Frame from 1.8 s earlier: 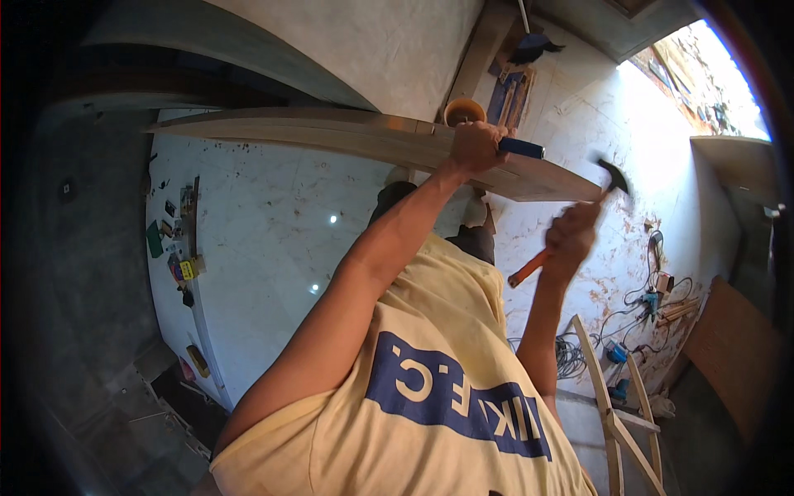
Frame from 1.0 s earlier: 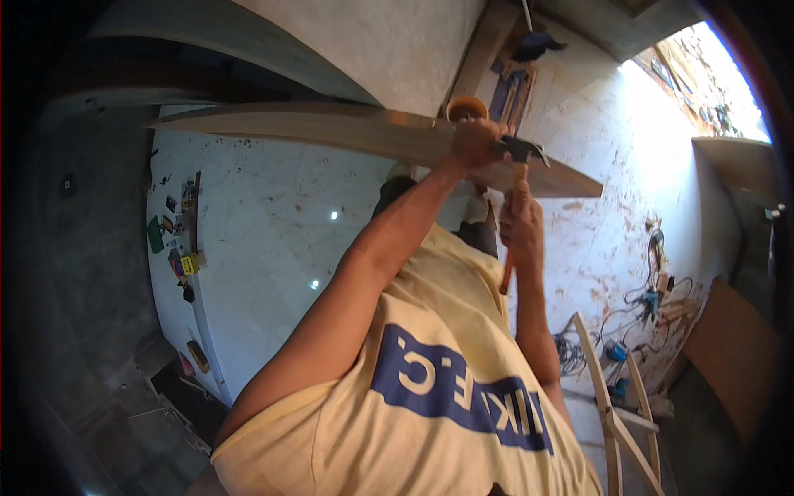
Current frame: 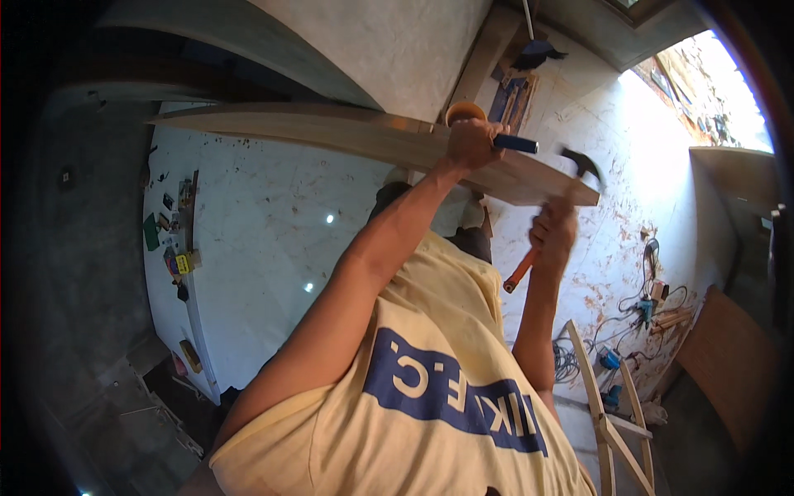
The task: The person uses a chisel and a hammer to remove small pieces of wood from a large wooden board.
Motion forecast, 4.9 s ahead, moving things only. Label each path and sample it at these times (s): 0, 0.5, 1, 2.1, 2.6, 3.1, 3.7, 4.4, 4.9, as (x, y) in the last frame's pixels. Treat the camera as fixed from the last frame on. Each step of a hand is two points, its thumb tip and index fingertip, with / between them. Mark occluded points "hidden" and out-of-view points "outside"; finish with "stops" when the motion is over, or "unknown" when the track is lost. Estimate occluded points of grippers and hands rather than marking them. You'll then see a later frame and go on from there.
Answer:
claw hammer with orange handle: (555, 213) (542, 207) (546, 206) (566, 236) (543, 248) (547, 241) (541, 242) (564, 241) (564, 236)
chisel with dark blue handle: (496, 140) (496, 139) (494, 140) (419, 104) (378, 128) (415, 96) (487, 128) (505, 142) (505, 136)
left hand: (508, 136)/(496, 142) (507, 127)/(495, 134) (507, 128)/(491, 137) (437, 101)/(420, 104) (394, 122)/(381, 115) (434, 92)/(420, 109) (503, 123)/(491, 123) (524, 129)/(507, 142) (524, 124)/(509, 137)
right hand: (577, 198)/(559, 215) (561, 184)/(542, 205) (567, 185)/(544, 206) (587, 214)/(569, 227) (564, 228)/(542, 241) (566, 222)/(545, 236) (561, 219)/(542, 239) (583, 213)/(565, 235) (583, 209)/(564, 227)

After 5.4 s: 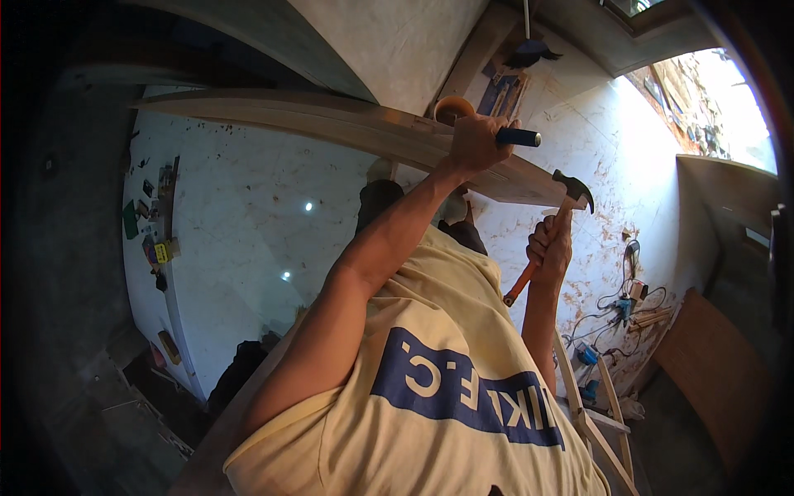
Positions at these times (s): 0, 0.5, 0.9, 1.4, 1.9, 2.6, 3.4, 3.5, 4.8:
claw hammer with orange handle: (552, 233) (553, 228) (570, 208) (571, 209) (564, 217) (562, 220) (545, 210) (552, 213) (534, 212)
left hand: (521, 126)/(502, 135) (519, 124)/(501, 135) (519, 120)/(500, 133) (516, 122)/(501, 132) (515, 127)/(503, 135) (507, 139)/(502, 133) (515, 129)/(501, 135) (514, 128)/(501, 135) (502, 143)/(500, 130)
right hand: (572, 208)/(550, 223) (574, 201)/(554, 224) (593, 191)/(565, 209) (596, 188)/(568, 210) (591, 197)/(565, 215) (585, 197)/(560, 216) (576, 193)/(552, 209) (574, 193)/(550, 208) (568, 191)/(544, 208)

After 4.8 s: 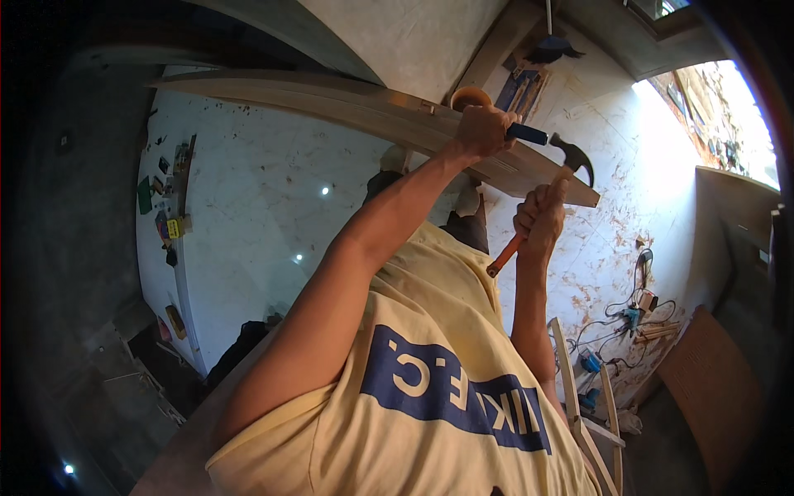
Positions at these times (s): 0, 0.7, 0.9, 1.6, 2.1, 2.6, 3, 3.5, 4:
claw hammer with orange handle: (542, 207) (541, 209) (546, 213) (538, 210) (539, 206) (541, 211) (563, 221) (553, 232) (515, 205)
chisel with dark blue handle: (507, 129) (508, 128) (507, 127) (504, 124) (500, 123) (502, 121) (443, 73) (397, 98) (415, 112)
left hand: (515, 135)/(514, 121) (514, 133)/(512, 119) (513, 131)/(510, 120) (516, 116)/(502, 118) (512, 117)/(501, 118) (513, 114)/(501, 120) (473, 76)/(454, 82) (426, 98)/(407, 97) (430, 110)/(417, 107)
right hand: (579, 187)/(552, 203) (580, 191)/(554, 206) (574, 188)/(550, 209) (568, 183)/(544, 203) (569, 182)/(544, 200) (565, 178)/(540, 200) (588, 195)/(564, 212) (574, 219)/(555, 231) (545, 189)/(517, 205)

